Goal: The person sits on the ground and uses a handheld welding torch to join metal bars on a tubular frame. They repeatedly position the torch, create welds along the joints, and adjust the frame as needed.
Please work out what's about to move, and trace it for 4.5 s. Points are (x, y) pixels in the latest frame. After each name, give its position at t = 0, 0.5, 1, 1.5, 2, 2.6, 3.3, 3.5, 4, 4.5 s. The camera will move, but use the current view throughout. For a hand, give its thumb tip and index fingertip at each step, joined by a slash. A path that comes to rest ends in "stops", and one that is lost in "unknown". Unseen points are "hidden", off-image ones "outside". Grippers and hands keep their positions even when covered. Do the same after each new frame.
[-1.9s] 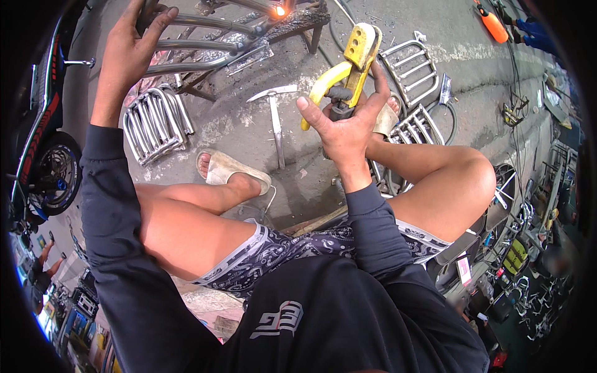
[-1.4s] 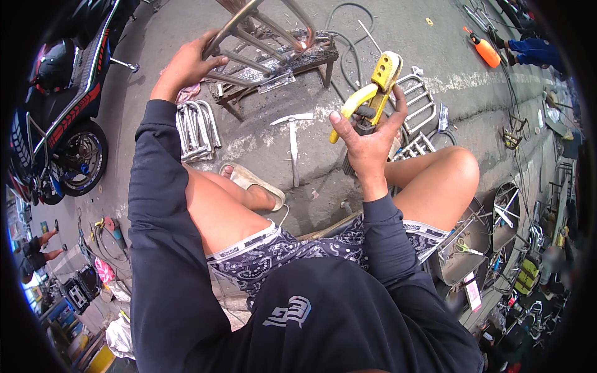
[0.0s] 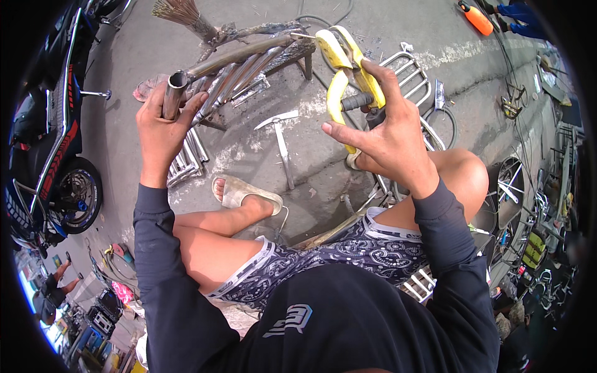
tubular steel rack frame: (233, 73) (233, 81) (233, 84) (234, 84) (233, 86) (232, 84) (231, 82) (230, 82) (229, 83) (221, 79)
left hand: (203, 94)/(185, 90) (199, 116)/(186, 102) (198, 119)/(186, 106) (195, 114)/(186, 107) (195, 120)/(183, 107) (192, 120)/(178, 107) (193, 115)/(177, 96) (190, 116)/(175, 98) (190, 113)/(176, 105) (176, 110)/(166, 97)
right hand: (331, 130)/(359, 64) (341, 136)/(372, 69) (339, 137)/(364, 68) (336, 136)/(367, 64) (335, 136)/(361, 68) (335, 137)/(365, 65) (333, 134)/(366, 65) (332, 135)/(362, 65) stops

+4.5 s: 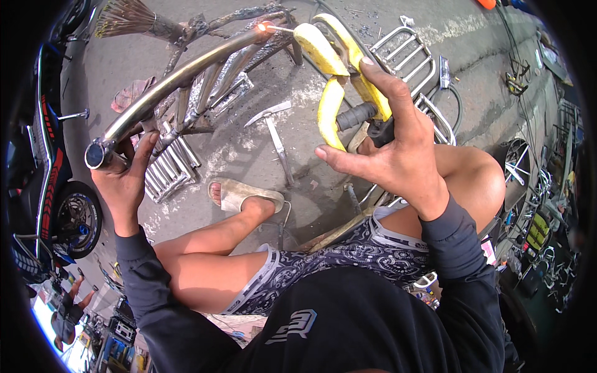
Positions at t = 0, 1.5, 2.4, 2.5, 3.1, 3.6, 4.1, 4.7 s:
tubular steel rack frame: (192, 89) (185, 92) (187, 89) (186, 88) (183, 84) (192, 63) (204, 66) (225, 61)
yellow welding electrode holder: (348, 87) (338, 86) (368, 78) (379, 74) (401, 67) (417, 58) (420, 65) (422, 62)
left hand: (147, 137)/(134, 125) (145, 137)/(132, 123) (146, 133)/(133, 120) (145, 131)/(132, 118) (151, 118)/(146, 100) (177, 114)/(171, 95) (264, 94)/(217, 69) (188, 43)/(182, 36)
right hand: (328, 150)/(363, 63) (322, 148)/(351, 64) (329, 134)/(388, 42) (336, 126)/(396, 43) (354, 110)/(418, 38) (363, 96)/(433, 26) (367, 109)/(435, 33) (371, 108)/(442, 33)

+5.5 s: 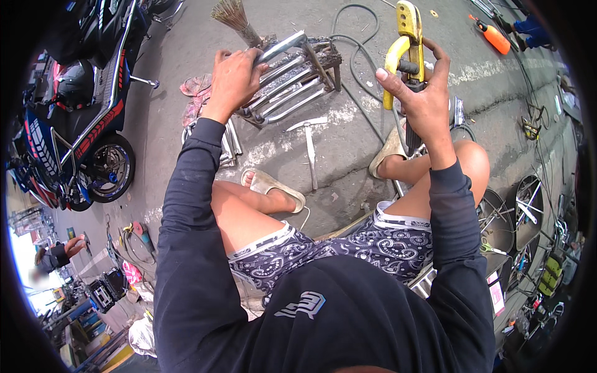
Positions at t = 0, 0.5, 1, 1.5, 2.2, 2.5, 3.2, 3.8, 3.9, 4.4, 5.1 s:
tubular steel rack frame: (285, 80) (266, 55) (266, 70) (268, 80) (261, 85) (261, 84) (261, 82) (259, 87) stops
yellow welding electrode holder: (406, 58) (399, 62) (364, 79) (363, 80) (359, 82) (359, 78) (359, 75) (357, 79) stops
left hand: (266, 62)/(259, 52) (226, 60)/(218, 52) (217, 91)/(213, 78) (212, 104)/(205, 91) (207, 109)/(200, 97) (203, 108)/(202, 97) (203, 107)/(202, 95) (198, 110)/(196, 97) stops
right hand: (375, 74)/(420, 44) (368, 83)/(410, 52) (343, 112)/(376, 69) (348, 122)/(374, 71) (347, 125)/(371, 73) (344, 120)/(370, 71) (345, 117)/(372, 66) (344, 121)/(369, 68) (344, 120)/(370, 68) (346, 124)/(369, 73) (347, 125)/(370, 72)

